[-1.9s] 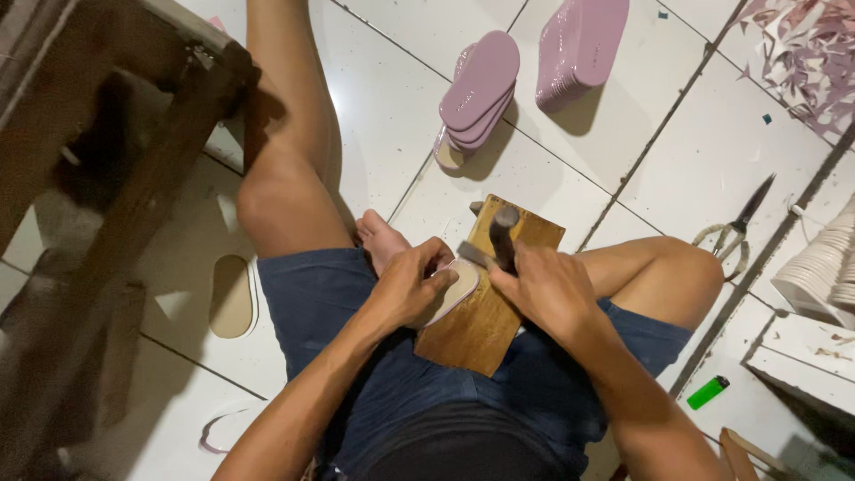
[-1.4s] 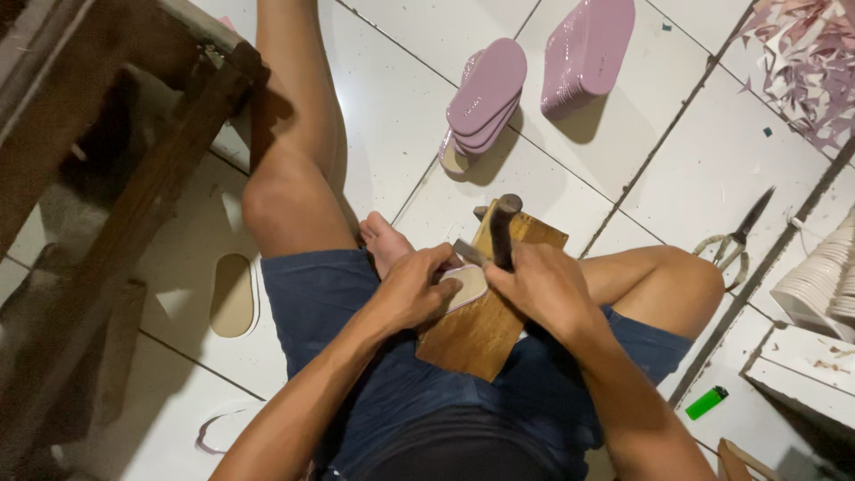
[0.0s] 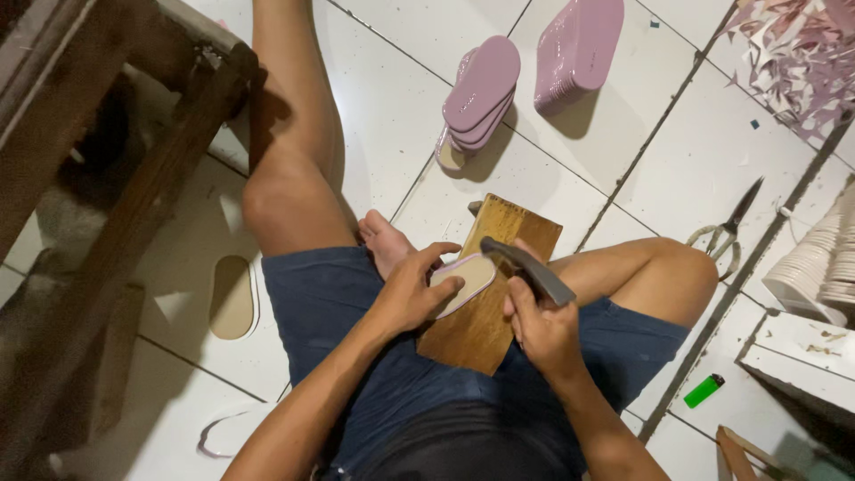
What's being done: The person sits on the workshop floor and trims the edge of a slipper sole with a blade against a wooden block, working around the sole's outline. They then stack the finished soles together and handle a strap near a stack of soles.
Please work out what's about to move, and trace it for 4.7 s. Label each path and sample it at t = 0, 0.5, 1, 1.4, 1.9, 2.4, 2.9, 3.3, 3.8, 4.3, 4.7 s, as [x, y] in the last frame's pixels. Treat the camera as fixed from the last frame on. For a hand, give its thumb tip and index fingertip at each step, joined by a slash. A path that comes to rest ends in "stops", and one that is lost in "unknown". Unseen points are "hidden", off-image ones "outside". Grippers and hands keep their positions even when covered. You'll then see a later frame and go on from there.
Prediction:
dark metal cobbler's hammer: [529, 271] [524, 279] [544, 317] [558, 302] [548, 292] [552, 292] [565, 291] [528, 261] [499, 275] [528, 256] [531, 272]
pink and beige slipper sole: [461, 283] [464, 281] [464, 274] [462, 275] [474, 269] [482, 272] [478, 285] [480, 286] [485, 283] [474, 290] [473, 291]
left hand: [457, 282]/[454, 249] [457, 282]/[452, 253] [456, 296]/[460, 259] [453, 273]/[450, 254] [460, 264]/[464, 248] [472, 264]/[477, 252] [473, 300]/[462, 249] [482, 303]/[459, 237] [483, 299]/[463, 226] [472, 302]/[453, 234] [471, 301]/[453, 237]
right hand: [510, 285]/[512, 247] [517, 290]/[519, 255] [530, 326]/[523, 322] [545, 311]/[553, 276] [537, 307]/[543, 272] [542, 305]/[548, 268] [555, 304]/[545, 286] [509, 272]/[506, 238] [493, 287]/[490, 248] [518, 271]/[515, 236] [522, 279]/[519, 249]

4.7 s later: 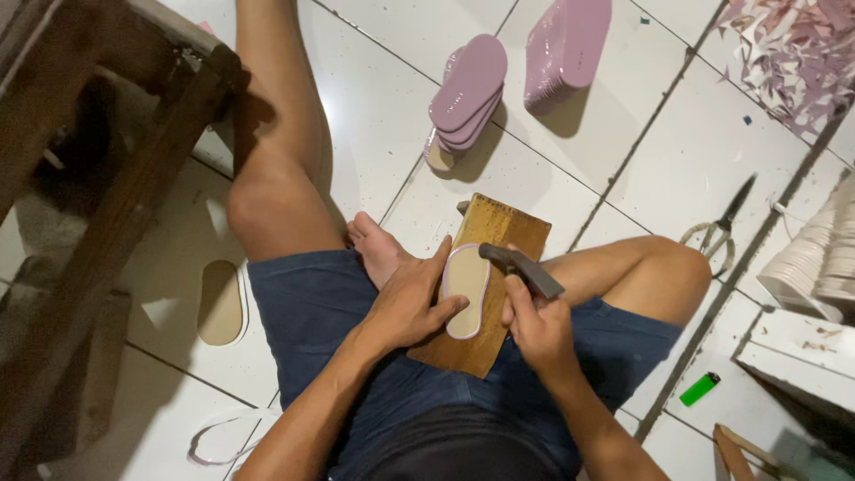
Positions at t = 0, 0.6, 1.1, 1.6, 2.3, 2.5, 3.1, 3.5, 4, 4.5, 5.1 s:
dark metal cobbler's hammer: [524, 271] [531, 294] [523, 300] [495, 299] [509, 278] [507, 280] [552, 307] [551, 285] [540, 254] [443, 193] [476, 246]
pink and beige slipper sole: [465, 291] [415, 201] [467, 65] [458, 77] stops
white-edged pink and beige slipper sole: [220, 302] [220, 302] [220, 302] [220, 302] [229, 296] [235, 285] [458, 261] [451, 261] [439, 255] [450, 261] [443, 269]
left hand: [463, 302]/[444, 236] [414, 214]/[407, 188] [485, 144]/[466, 83] [227, 264]/[176, 243] [247, 291]/[190, 289] [213, 282]/[210, 266] [468, 268]/[429, 204] [541, 445]/[537, 408] [445, 248]/[456, 213] [444, 243]/[448, 227] [442, 254]/[434, 242]
right hand: [514, 279]/[511, 248] [520, 304]/[505, 313] [512, 315]/[521, 274] [507, 298]/[480, 287] [481, 282]/[477, 260] [483, 286]/[478, 260] [531, 297]/[524, 279] [530, 275]/[524, 258] [503, 268]/[503, 245] [461, 227]/[477, 218] [472, 260]/[494, 256]

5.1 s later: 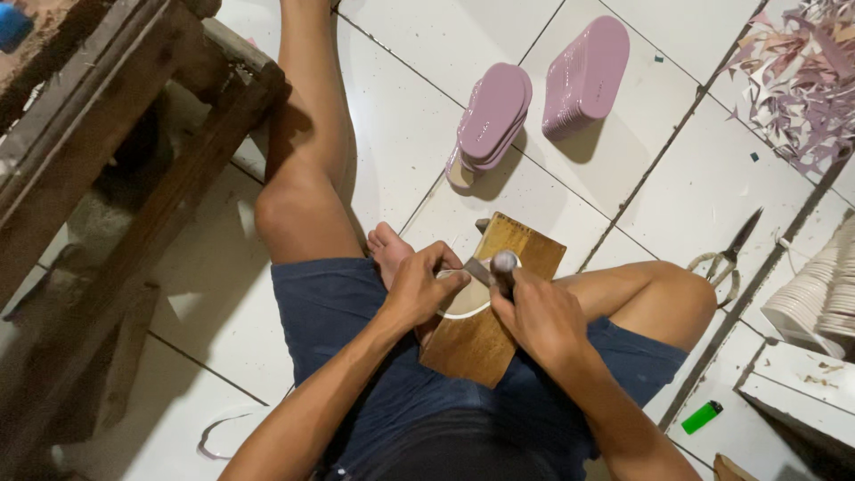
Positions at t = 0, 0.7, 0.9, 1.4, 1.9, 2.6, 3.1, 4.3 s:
dark metal cobbler's hammer: [500, 274] [500, 257] [509, 267] [502, 255] [503, 262] stops
white-edged pink and beige slipper sole: [464, 294] [472, 292] [472, 294] [475, 297] [476, 302] [478, 309] [476, 314] [458, 319]

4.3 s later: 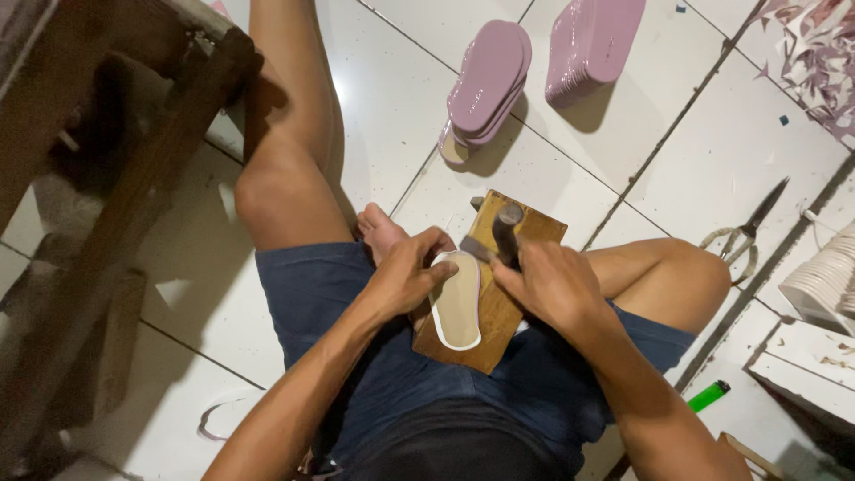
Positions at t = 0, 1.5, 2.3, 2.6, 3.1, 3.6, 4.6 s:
dark metal cobbler's hammer: [502, 240] [506, 247] [501, 256] [495, 266] [503, 245] [491, 240] [496, 264]

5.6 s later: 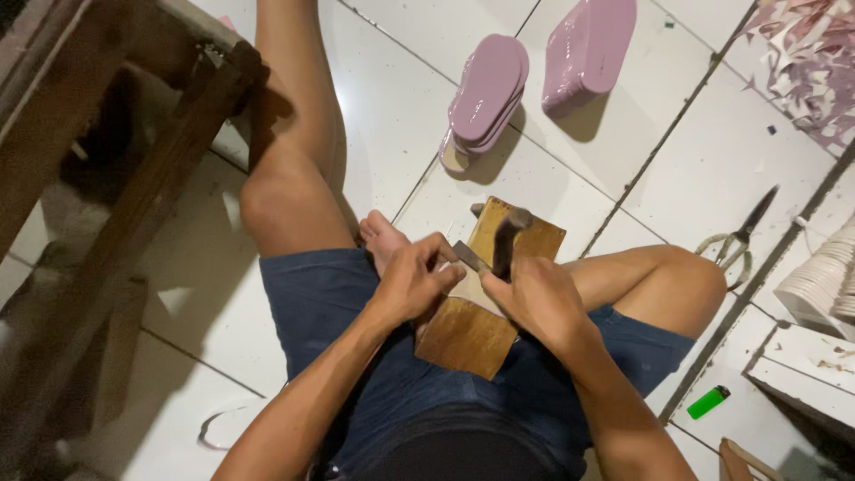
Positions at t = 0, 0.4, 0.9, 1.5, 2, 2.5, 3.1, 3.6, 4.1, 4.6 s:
dark metal cobbler's hammer: [501, 247] [502, 250] [502, 258] [498, 242] [500, 255] [506, 256] [505, 236] [501, 244] [503, 257] [528, 306]
white-edged pink and beige slipper sole: [472, 290] [478, 296] [478, 301] [468, 307] [455, 309] [446, 306] [451, 292] [457, 287] [461, 288] [468, 283]
left hand: [458, 275]/[449, 268] [459, 270]/[452, 267] [455, 269]/[449, 251] [457, 273]/[452, 264] [459, 266]/[454, 261] [455, 268]/[451, 248] [459, 267]/[455, 260] [461, 269]/[457, 264] [457, 273]/[449, 266] [458, 284]/[463, 253]
right hand: [485, 276]/[511, 287] [487, 276]/[511, 285] [490, 281]/[523, 295] [485, 272]/[516, 284] [486, 278]/[516, 291] [491, 279]/[520, 289] [489, 262]/[514, 271] [489, 273]/[517, 280] [495, 278]/[514, 275] [510, 311]/[520, 291]

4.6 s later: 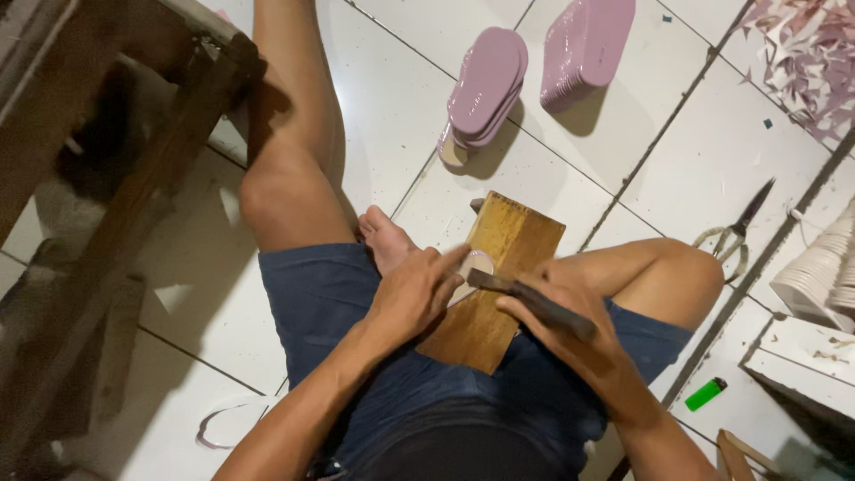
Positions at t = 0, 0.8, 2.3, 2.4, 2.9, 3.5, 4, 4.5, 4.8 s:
dark metal cobbler's hammer: [528, 299] [517, 271] [524, 286] [525, 280] [534, 280] [526, 318] [565, 278] [588, 158] [603, 164]
white-edged pink and beige slipper sole: [468, 277] [459, 282] [455, 254] [465, 260] [466, 270] [460, 293] [493, 61] [483, 89] [489, 91]
left hand: [457, 278]/[462, 247] [463, 278]/[457, 242] [453, 255]/[425, 232] [461, 274]/[452, 230] [467, 280]/[447, 258] [463, 291]/[444, 259] [502, 102]/[505, 57] [496, 83]/[445, 68] [500, 83]/[461, 73]
right hand: [509, 305]/[519, 284] [510, 288]/[511, 249] [518, 295]/[521, 258] [513, 294]/[514, 259] [516, 295]/[507, 298] [515, 333]/[507, 335] [551, 290]/[547, 271] [571, 167]/[576, 151] [553, 129]/[559, 113]

